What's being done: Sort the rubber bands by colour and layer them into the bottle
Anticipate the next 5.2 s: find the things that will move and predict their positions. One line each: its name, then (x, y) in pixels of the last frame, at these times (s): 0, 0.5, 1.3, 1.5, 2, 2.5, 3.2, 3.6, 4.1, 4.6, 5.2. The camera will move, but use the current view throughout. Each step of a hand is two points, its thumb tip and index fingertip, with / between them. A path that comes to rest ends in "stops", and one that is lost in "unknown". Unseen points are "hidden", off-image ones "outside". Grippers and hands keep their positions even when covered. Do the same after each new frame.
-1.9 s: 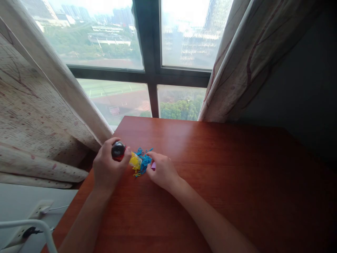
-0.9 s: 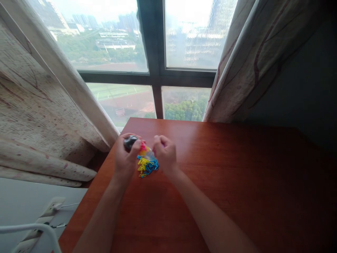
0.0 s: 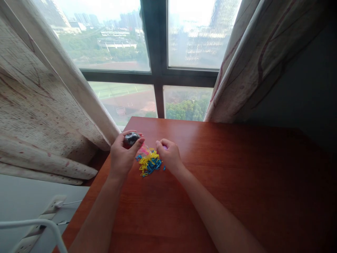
clear plastic bottle: (138, 144) (133, 143) (137, 136) (138, 138) (140, 142) (135, 136) (120, 155) (119, 158) (118, 165) (117, 162) (126, 157)
pink-purple bottle cap with ring: (165, 148) (172, 150) (163, 158) (165, 157) (166, 158) (166, 155) (166, 157) (160, 166) (153, 177) (162, 174) (156, 179)
left hand: (144, 139)/(136, 132) (140, 139)/(132, 130) (144, 131)/(137, 122) (141, 133)/(136, 127) (143, 134)/(139, 129) (140, 134)/(134, 124) (127, 151)/(117, 140) (122, 155)/(112, 145) (116, 160)/(107, 150) (119, 160)/(109, 150) (116, 150)/(119, 149)
right hand: (157, 142)/(158, 152) (164, 144)/(165, 154) (158, 157)/(155, 157) (159, 156)/(155, 154) (161, 155)/(156, 154) (160, 153)/(156, 153) (160, 156)/(155, 154) (153, 163)/(149, 157) (146, 176)/(144, 159) (155, 173)/(150, 163) (149, 163)/(147, 163)

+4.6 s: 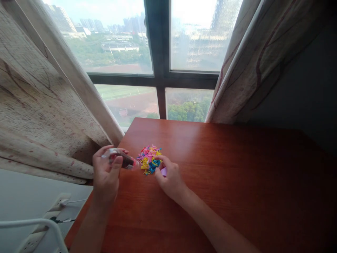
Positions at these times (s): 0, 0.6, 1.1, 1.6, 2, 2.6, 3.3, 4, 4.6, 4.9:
clear plastic bottle: (122, 159) (130, 154) (129, 152) (126, 160) (128, 160) (127, 153) (141, 151) (132, 150) (131, 151) (136, 154)
pink-purple bottle cap with ring: (164, 171) (158, 176) (160, 162) (163, 163) (163, 164) (163, 163) (160, 175) (163, 163) (155, 167) (153, 167)
left hand: (123, 156)/(114, 147) (121, 147)/(123, 146) (121, 145)/(120, 143) (121, 157)/(111, 149) (127, 160)/(114, 151) (122, 147)/(116, 143) (136, 144)/(136, 144) (126, 144)/(121, 141) (132, 145)/(122, 139) (137, 149)/(128, 143)
right hand: (157, 170)/(153, 160) (151, 160)/(149, 160) (145, 159)/(147, 161) (154, 162)/(152, 162) (155, 163)/(152, 164) (150, 162)/(149, 160) (147, 173)/(142, 155) (152, 158)/(153, 158) (146, 165)/(145, 155) (149, 162)/(149, 167)

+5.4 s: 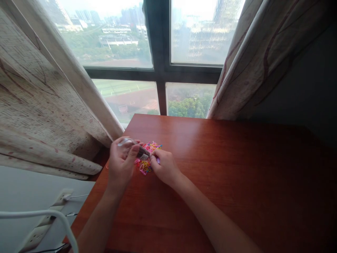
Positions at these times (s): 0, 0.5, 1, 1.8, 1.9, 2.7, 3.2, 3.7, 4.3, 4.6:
clear plastic bottle: (135, 149) (143, 142) (153, 135) (162, 131) (156, 135) (150, 132) (148, 135) (141, 137) (127, 142) (135, 141)
pink-purple bottle cap with ring: (158, 161) (160, 157) (161, 146) (168, 143) (165, 145) (155, 145) (155, 144) (156, 147) (155, 172) (149, 167)
left hand: (140, 147)/(131, 139) (152, 142)/(142, 132) (127, 171)/(122, 158) (138, 173)/(137, 157) (140, 171)/(141, 156) (139, 137)/(147, 132) (138, 140)/(147, 136) (143, 139)/(136, 125) (124, 134)/(122, 135) (133, 135)/(132, 132)
right hand: (152, 158)/(152, 164) (150, 156)/(150, 145) (148, 148)/(150, 143) (152, 146)/(154, 141) (152, 147)/(154, 141) (141, 146)/(145, 142) (141, 147)/(143, 143) (145, 151)/(147, 146) (148, 175)/(144, 147) (140, 170)/(138, 148)

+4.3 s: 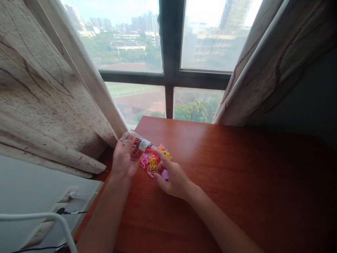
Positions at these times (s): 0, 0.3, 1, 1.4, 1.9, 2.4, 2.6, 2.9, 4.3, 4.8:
clear plastic bottle: (139, 143) (147, 143) (144, 140) (146, 143) (139, 136) (150, 132) (151, 131) (150, 131) (137, 137) (141, 138)
pink-purple bottle cap with ring: (165, 174) (159, 170) (162, 168) (159, 165) (166, 165) (174, 163) (174, 160) (175, 160) (180, 162) (170, 154)
left hand: (137, 136)/(135, 136) (145, 137)/(144, 134) (140, 134)/(137, 131) (146, 138)/(143, 133) (138, 131)/(130, 125) (157, 138)/(150, 120) (157, 138)/(149, 120) (157, 136)/(148, 118) (143, 136)/(131, 125) (141, 133)/(131, 125)
right hand: (157, 177)/(155, 149) (150, 172)/(149, 149) (151, 169)/(150, 147) (149, 167)/(144, 149) (157, 168)/(154, 150) (165, 161)/(160, 156) (166, 159)/(162, 155) (167, 159)/(163, 155) (171, 161)/(167, 158) (158, 150)/(158, 151)

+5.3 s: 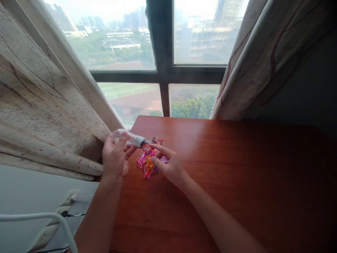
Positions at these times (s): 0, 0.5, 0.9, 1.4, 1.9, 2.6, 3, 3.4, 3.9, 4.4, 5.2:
clear plastic bottle: (130, 138) (141, 140) (138, 139) (127, 138) (132, 139) (128, 137) (125, 137) (129, 138) (140, 136) (164, 129) (169, 130)
pink-purple bottle cap with ring: (164, 160) (155, 161) (157, 161) (164, 161) (167, 165) (167, 164) (166, 159) (175, 154) (178, 151) (190, 133) (170, 124)
left hand: (129, 133)/(124, 132) (141, 134)/(136, 132) (136, 133)/(130, 131) (129, 133)/(116, 124) (139, 137)/(125, 124) unknown
right hand: (152, 159)/(149, 146) (145, 164)/(141, 144) (147, 165)/(144, 145) (155, 163)/(151, 153) (158, 165)/(154, 158) (158, 164)/(154, 156) (157, 157)/(154, 151) (172, 154)/(167, 149) (176, 145)/(174, 147) (186, 133)/(188, 130) (187, 125)/(185, 121)

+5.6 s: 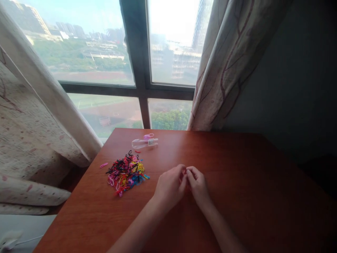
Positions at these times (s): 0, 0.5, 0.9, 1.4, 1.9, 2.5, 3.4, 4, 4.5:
left hand: (184, 176)/(186, 173) (183, 180)/(185, 176) (181, 177)/(183, 175) (183, 179)/(185, 180) stops
right hand: (186, 170)/(183, 174) (184, 175)/(181, 179) (188, 174)/(183, 176) (187, 175)/(182, 177) (185, 177)/(181, 180) stops

